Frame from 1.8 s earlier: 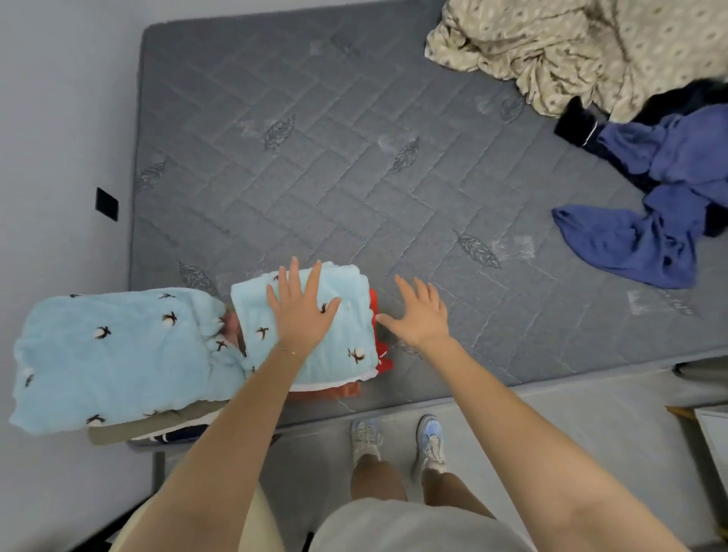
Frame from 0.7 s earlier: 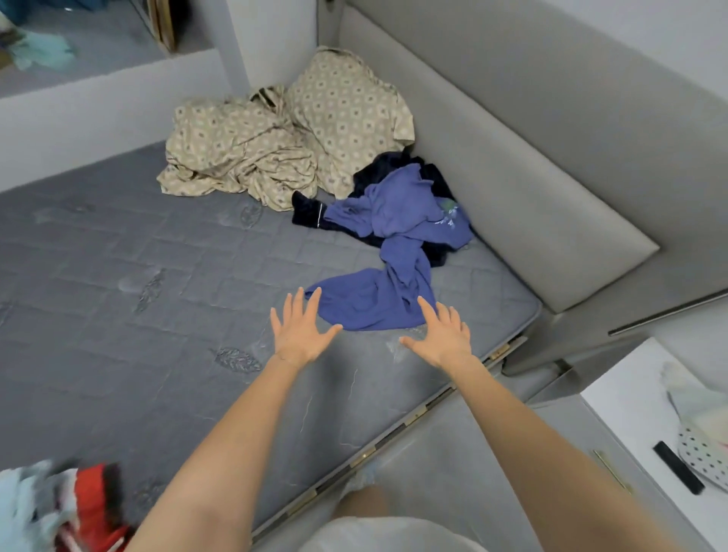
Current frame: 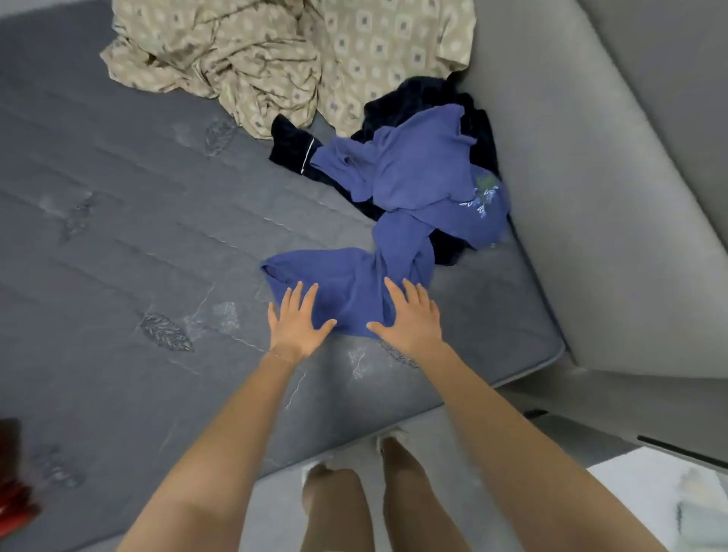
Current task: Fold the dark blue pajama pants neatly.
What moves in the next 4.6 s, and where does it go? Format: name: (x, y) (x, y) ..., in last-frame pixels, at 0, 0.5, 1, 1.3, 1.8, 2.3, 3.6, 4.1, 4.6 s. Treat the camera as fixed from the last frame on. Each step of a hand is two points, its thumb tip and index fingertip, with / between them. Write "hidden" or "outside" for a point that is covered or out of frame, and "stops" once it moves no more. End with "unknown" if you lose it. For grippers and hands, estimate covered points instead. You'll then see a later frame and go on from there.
dark blue pajama pants: (362, 282) (355, 283) (311, 305) (231, 312) outside outside outside outside outside
left hand: (331, 319)/(312, 283) (313, 304)/(300, 275) (277, 304)/(273, 308) (186, 307)/(175, 323) outside outside outside outside outside
right hand: (369, 322)/(389, 276) (338, 308)/(342, 267) (318, 299)/(329, 301) (234, 295)/(252, 300) outside outside outside outside outside

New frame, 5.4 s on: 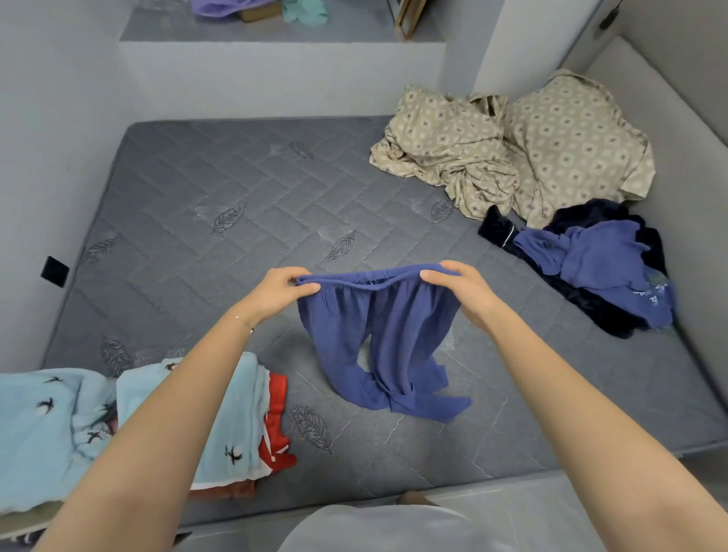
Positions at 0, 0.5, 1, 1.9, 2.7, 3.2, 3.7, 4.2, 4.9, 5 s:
dark blue pajama pants: (383, 330) (370, 277) (360, 297) (362, 304) (361, 299) (396, 344) (434, 365) (408, 371) stops
left hand: (315, 287)/(314, 292) (291, 209)/(319, 213) (314, 248)/(328, 246) (342, 250)/(353, 250) (338, 285)/(344, 272) (383, 293)/(378, 295) (430, 335)/(419, 322) (371, 365)/(356, 348) (351, 365)/(353, 365) (353, 369)/(356, 368)
right hand: (418, 275)/(427, 285) (425, 206)/(400, 217) (389, 236)/(381, 241) (367, 259)/(356, 255) (349, 229)/(338, 237) (451, 300)/(446, 303) (492, 331)/(492, 331) (436, 353)/(438, 333) (359, 363)/(347, 344) (361, 364)/(352, 361)

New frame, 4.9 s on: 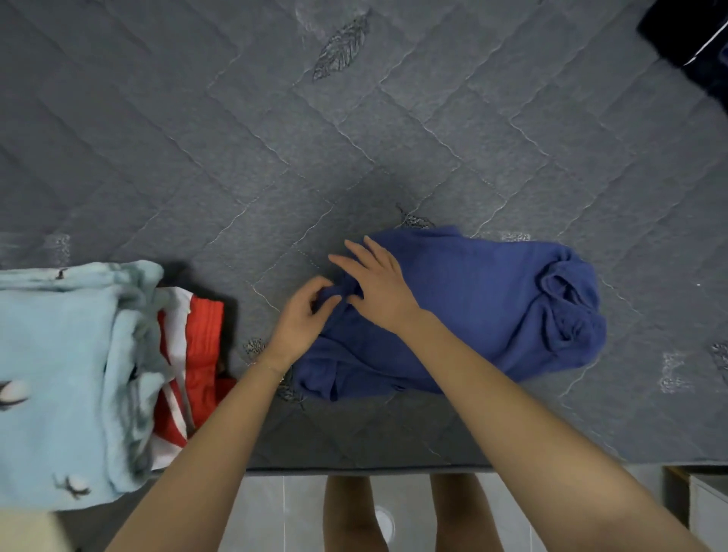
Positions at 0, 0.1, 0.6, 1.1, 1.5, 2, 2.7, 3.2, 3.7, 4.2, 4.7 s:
dark blue pajama pants: (444, 310) (444, 309) (460, 317) (461, 318) (439, 318) (442, 321) (456, 321) (453, 317) (439, 315) (424, 304) (405, 288)
left hand: (336, 297)/(339, 299) (340, 305)/(345, 305) (327, 317)/(329, 316) (342, 333)/(333, 345) (238, 287)/(244, 295) (294, 287)/(298, 277) (349, 345)/(341, 351) (322, 315)/(322, 336) (328, 334)/(309, 335) (259, 293)/(262, 290) (219, 266)/(226, 256)
right hand: (353, 292)/(334, 255) (355, 293)/(342, 284) (395, 326)/(401, 331) (366, 315)/(381, 296) (380, 317)/(382, 319) (336, 321)/(354, 255) (492, 298)/(495, 288) (359, 318)/(351, 284) (328, 291)/(327, 299) (316, 295)/(320, 295) (338, 238)/(340, 249)

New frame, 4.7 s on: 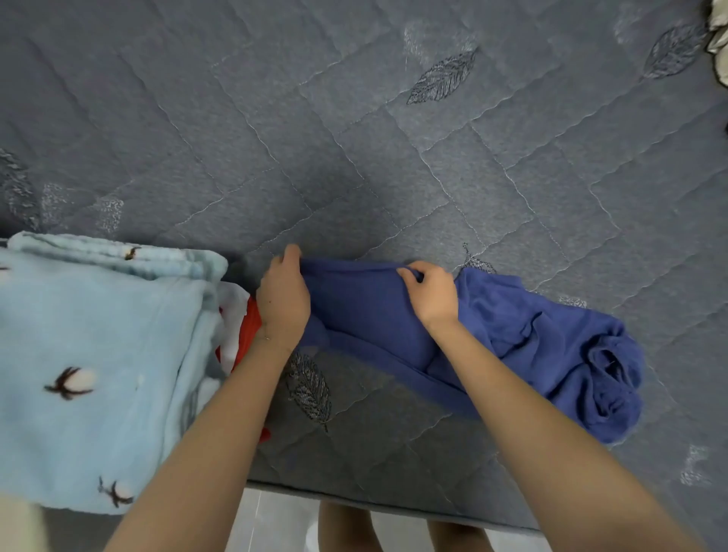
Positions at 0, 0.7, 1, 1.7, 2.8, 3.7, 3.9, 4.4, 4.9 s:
dark blue pajama pants: (469, 336) (474, 321) (474, 321) (471, 342) (476, 349) (452, 320) (456, 326) (453, 324) (442, 315)
left hand: (285, 272)/(292, 263) (319, 243)/(304, 209) (308, 249)/(297, 218) (474, 341)/(451, 322) (396, 281)/(399, 278) (275, 220)/(272, 224) (303, 265)/(299, 264) (307, 225)/(304, 235) (343, 246)/(340, 226)
right hand: (405, 267)/(402, 278) (413, 259)/(422, 251) (397, 282)/(418, 267) (479, 318)/(497, 302) (440, 299)/(440, 276) (438, 237)/(440, 224) (412, 274)/(425, 262) (416, 258)/(424, 267) (421, 274)/(431, 262)

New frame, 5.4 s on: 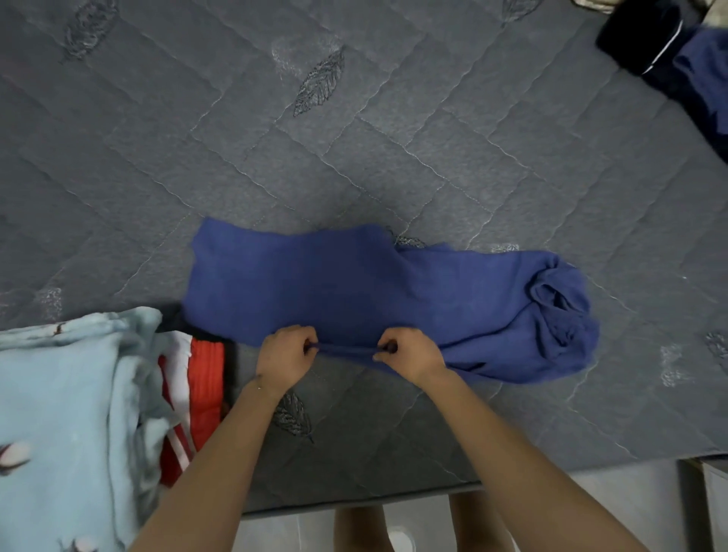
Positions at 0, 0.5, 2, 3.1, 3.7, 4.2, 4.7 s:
dark blue pajama pants: (392, 302) (399, 305) (505, 290) (361, 287) (337, 284) (339, 287) (348, 287)
left hand: (314, 342)/(313, 344) (425, 321)/(421, 292) (628, 330)/(613, 267) (310, 266)/(319, 274) (249, 274)/(228, 254) (430, 338)/(413, 286) (345, 309)/(321, 285)
right hand: (375, 352)/(379, 348) (490, 316)/(513, 275) (705, 276)/(708, 278) (371, 299)/(364, 271) (382, 277)/(405, 234) (438, 243)/(443, 245) (425, 251)/(435, 258)

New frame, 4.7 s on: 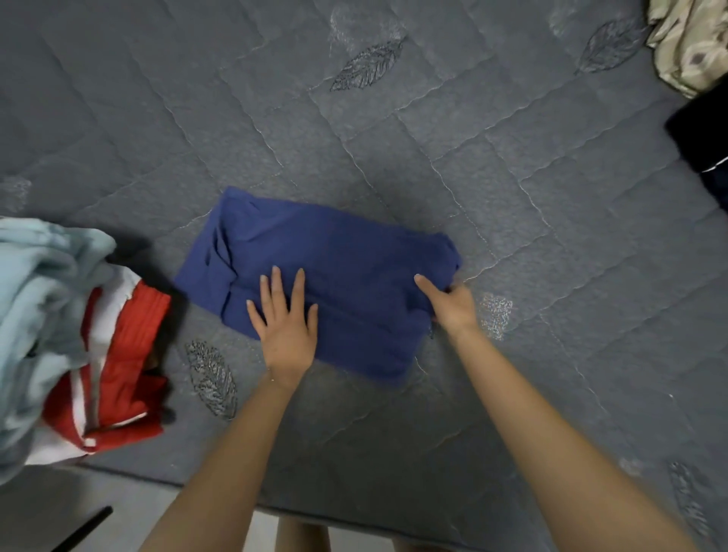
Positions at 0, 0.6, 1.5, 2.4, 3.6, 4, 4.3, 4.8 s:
dark blue pajama pants: (324, 285) (317, 283) (229, 249) (301, 292) (310, 319) (312, 321) (302, 300) (308, 278)
left hand: (314, 306)/(298, 273) (248, 289)/(209, 260) (191, 279)/(166, 246) (276, 299)/(271, 287) (280, 337)/(276, 321) (289, 352)/(286, 342) (256, 317)/(263, 313) (274, 287)/(238, 279)
right hand: (416, 276)/(424, 286) (406, 282)/(407, 285) (250, 232)/(256, 195) (345, 277)/(350, 286) (342, 345)/(352, 336) (337, 352)/(348, 350) (343, 313)/(344, 321) (338, 281)/(379, 267)

